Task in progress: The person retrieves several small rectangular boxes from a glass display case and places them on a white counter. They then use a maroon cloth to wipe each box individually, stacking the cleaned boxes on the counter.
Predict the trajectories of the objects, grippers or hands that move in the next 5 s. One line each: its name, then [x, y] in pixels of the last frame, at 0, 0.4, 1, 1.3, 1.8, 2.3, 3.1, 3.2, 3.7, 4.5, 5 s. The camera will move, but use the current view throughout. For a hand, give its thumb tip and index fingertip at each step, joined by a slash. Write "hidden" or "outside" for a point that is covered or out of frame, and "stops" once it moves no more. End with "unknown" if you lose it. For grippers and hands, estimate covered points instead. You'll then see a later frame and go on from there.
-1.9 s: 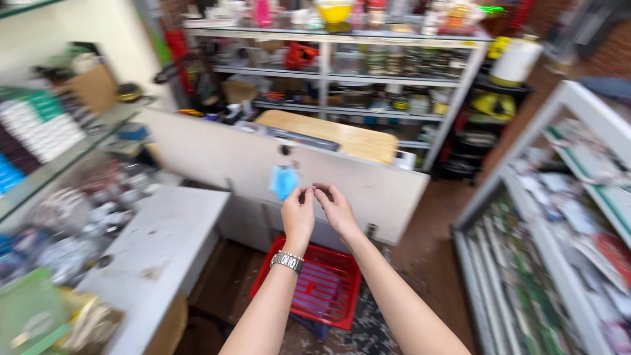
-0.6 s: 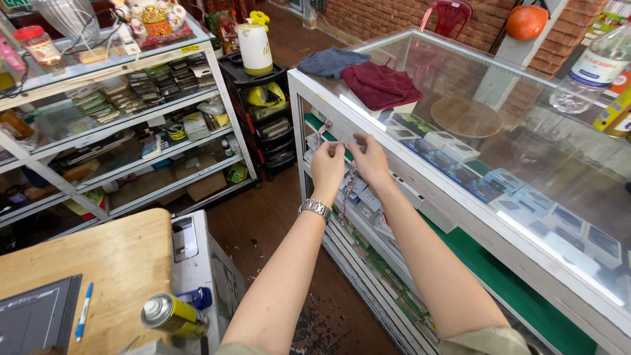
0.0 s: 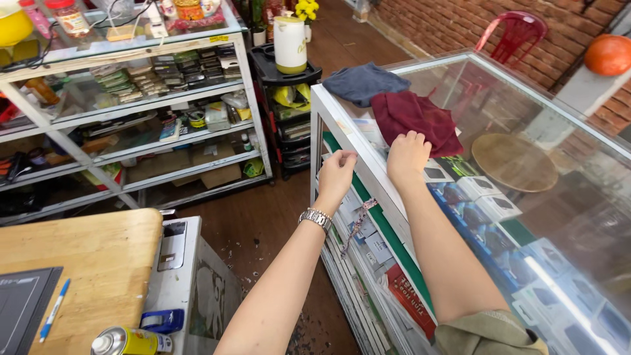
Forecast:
maroon cloth: [416, 120] [360, 151] [236, 252] [153, 345] outside outside hidden hidden hidden hidden hidden
left hand: [352, 156]/[354, 157] [314, 135]/[314, 127] [192, 216]/[207, 216] [108, 304]/[128, 291] outside outside outside outside unknown
right hand: [396, 147]/[401, 142] [320, 120]/[327, 127] [200, 214]/[213, 202] [146, 266]/[156, 255] outside outside outside outside unknown

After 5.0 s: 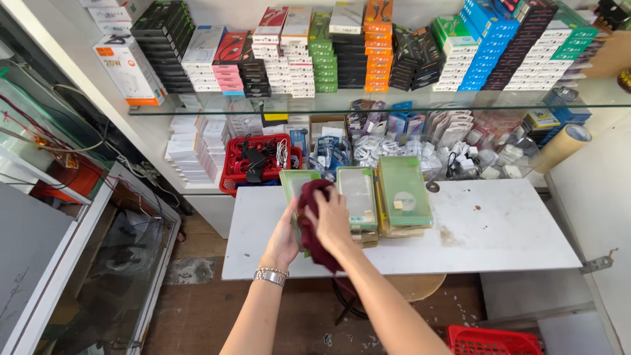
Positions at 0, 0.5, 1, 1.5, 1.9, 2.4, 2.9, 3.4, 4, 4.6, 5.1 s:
maroon cloth: [315, 225] [312, 218] [335, 214] [348, 235] [328, 226] [355, 262] [398, 276] [396, 254] [356, 228] [326, 222] [335, 230]
green-edged clear box: [298, 202] [299, 241] [294, 231] [288, 226] [300, 237] [285, 229] [311, 234] [307, 229] stops
green-edged clear box: [357, 200] [357, 200] [357, 200] [357, 200] [357, 200] [357, 200] [357, 200] [352, 198] [340, 236] [322, 252] [320, 246]
left hand: [294, 199]/[310, 197] [296, 232]/[303, 215] [281, 228]/[287, 221] [275, 226]/[279, 222] [284, 232]/[290, 225] [277, 229]/[263, 221] [323, 211]/[309, 205] [346, 208]/[344, 208] [321, 239]/[321, 224] [311, 239]/[306, 219] [304, 238]/[304, 227]
right hand: [309, 209]/[318, 191] [302, 203]/[308, 190] [326, 192]/[330, 189] [337, 219]/[334, 208] [310, 213]/[309, 208] [336, 242]/[332, 241] [380, 252]/[379, 257] [398, 217]/[383, 223] [344, 205]/[347, 194] [320, 219]/[320, 197] [328, 220]/[328, 212]

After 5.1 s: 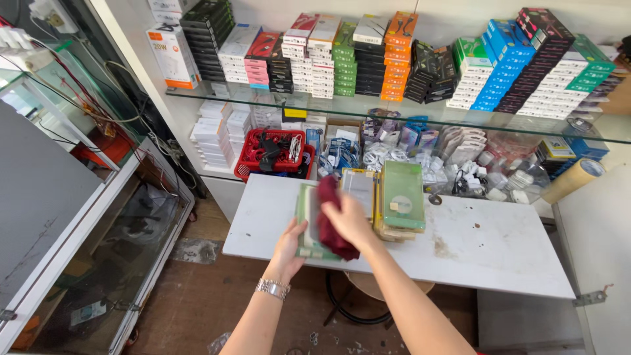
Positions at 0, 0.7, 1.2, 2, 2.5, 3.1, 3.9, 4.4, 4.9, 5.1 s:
maroon cloth: [333, 219] [343, 233] [369, 243] [333, 200] [305, 214] [325, 221] [319, 249] [368, 263] [390, 258] [374, 253]
green-edged clear box: [314, 223] [278, 206] [305, 204] [299, 241] [299, 241] [299, 241] [299, 241] hidden hidden hidden
yellow-edged clear box: [358, 192] [358, 192] [358, 192] [340, 181] [320, 195] [302, 212] [278, 194] [305, 208] [295, 208] [295, 208]
left hand: [303, 223]/[306, 214] [270, 209]/[272, 205] [316, 214]/[297, 198] [325, 202]/[331, 197] [295, 200]/[309, 196] [301, 221]/[299, 211] [273, 211]/[272, 202] [306, 226]/[288, 209] [352, 219]/[330, 211] [345, 210]/[341, 209]
right hand: [328, 207]/[329, 201] [338, 226]/[336, 206] [366, 231]/[365, 222] [324, 208]/[335, 187] [318, 241]/[309, 211] [318, 216]/[322, 192] [308, 227]/[314, 215] [358, 238]/[362, 230] [378, 241]/[384, 228] [367, 228]/[374, 217]

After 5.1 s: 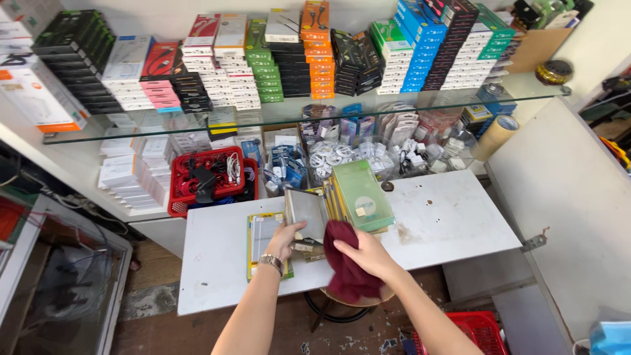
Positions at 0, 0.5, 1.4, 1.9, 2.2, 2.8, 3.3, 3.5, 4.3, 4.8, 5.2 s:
maroon cloth: [349, 264] [325, 241] [305, 230] [293, 274] [289, 281] [326, 266] [354, 273] [358, 273] [359, 275] [301, 227] [312, 240]
clear gray box with black trim: [307, 219] [264, 226] [280, 267] [246, 236] [258, 243] [231, 222] [275, 237] stops
yellow-edged clear box: hidden [307, 217] [307, 217] [307, 217] [307, 217] [307, 217] [307, 217] [305, 216] [306, 218] [269, 208] [266, 228]
left hand: [306, 221]/[302, 221] [263, 227]/[267, 226] [277, 269]/[271, 247] [248, 247]/[244, 237] [250, 252]/[251, 249] [235, 231]/[222, 231] [278, 239]/[261, 220] [299, 222]/[288, 222] [306, 229]/[297, 226] [277, 214]/[281, 208] [256, 228]/[264, 219]
right hand: [336, 242]/[339, 227] [314, 230]/[314, 213] [284, 209]/[288, 206] [272, 246]/[274, 242] [294, 224]/[261, 237] [321, 224]/[314, 238] [341, 238]/[337, 247] [347, 238]/[343, 248] [343, 244]/[343, 247] [297, 256]/[293, 227] [305, 231]/[306, 213]

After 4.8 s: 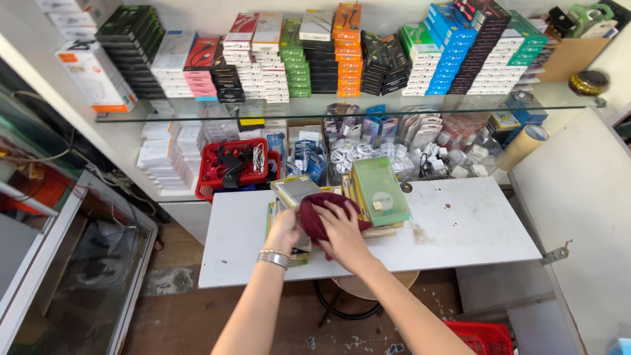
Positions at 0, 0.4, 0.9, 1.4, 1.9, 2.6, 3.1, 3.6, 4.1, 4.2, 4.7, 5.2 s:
maroon cloth: [325, 217] [336, 229] [325, 227] [319, 234] [326, 235] [359, 267] [387, 273] [391, 272] [332, 243] [332, 242] [327, 263] [323, 257]
yellow-edged clear box: [297, 197] [294, 213] [279, 224] [302, 262] [311, 248] [279, 235] [277, 229] stops
yellow-edged clear box: hidden hidden hidden hidden hidden [322, 219] [331, 218] [335, 214] [310, 210] [302, 206] [308, 219] [313, 269]
left hand: [302, 207]/[307, 202] [283, 216]/[290, 210] [269, 224]/[278, 219] [282, 253]/[289, 244] [291, 246]/[295, 237] [273, 239]/[259, 225] [336, 234]/[315, 224] [332, 230]/[319, 228] [302, 218]/[309, 221] [295, 216]/[302, 217] [293, 228]/[298, 227] [305, 258]/[302, 244]
right hand: [319, 244]/[318, 216] [330, 219]/[331, 204] [310, 222]/[313, 202] [303, 234]/[297, 207] [313, 207]/[309, 211] [336, 248]/[339, 249] [363, 254]/[362, 256] [368, 251]/[366, 254] [314, 237]/[321, 213] [314, 249]/[314, 221] [325, 226]/[321, 217] [295, 243]/[299, 211]

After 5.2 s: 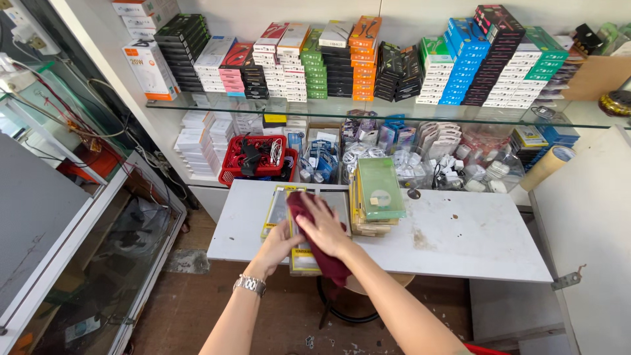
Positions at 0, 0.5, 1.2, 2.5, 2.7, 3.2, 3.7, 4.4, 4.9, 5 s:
maroon cloth: [319, 237] [331, 236] [326, 249] [375, 269] [379, 271] [341, 239] [333, 242] [330, 241] [333, 259] [322, 232]
yellow-edged clear box: [307, 243] [309, 255] [299, 229] [280, 200] stops
clear gray box with black trim: [336, 207] [336, 207] [336, 207] [331, 217] [337, 219] [339, 205] [316, 189] [281, 215] [300, 230] [302, 230]
left hand: [304, 236]/[304, 225] [310, 262]/[311, 249] [298, 230]/[297, 221] [333, 234]/[331, 243] [337, 235]/[326, 242] [333, 225]/[332, 221] [308, 212]/[305, 206] [281, 211]/[286, 209] [290, 206]/[298, 220] [301, 218]/[303, 226]
right hand: [295, 218]/[304, 192] [311, 202]/[315, 207] [317, 214]/[318, 207] [360, 246]/[363, 240] [362, 249]/[364, 243] [335, 213]/[341, 204] [323, 207]/[333, 192] [320, 202]/[325, 198] [288, 221]/[287, 198] [297, 211]/[294, 192]

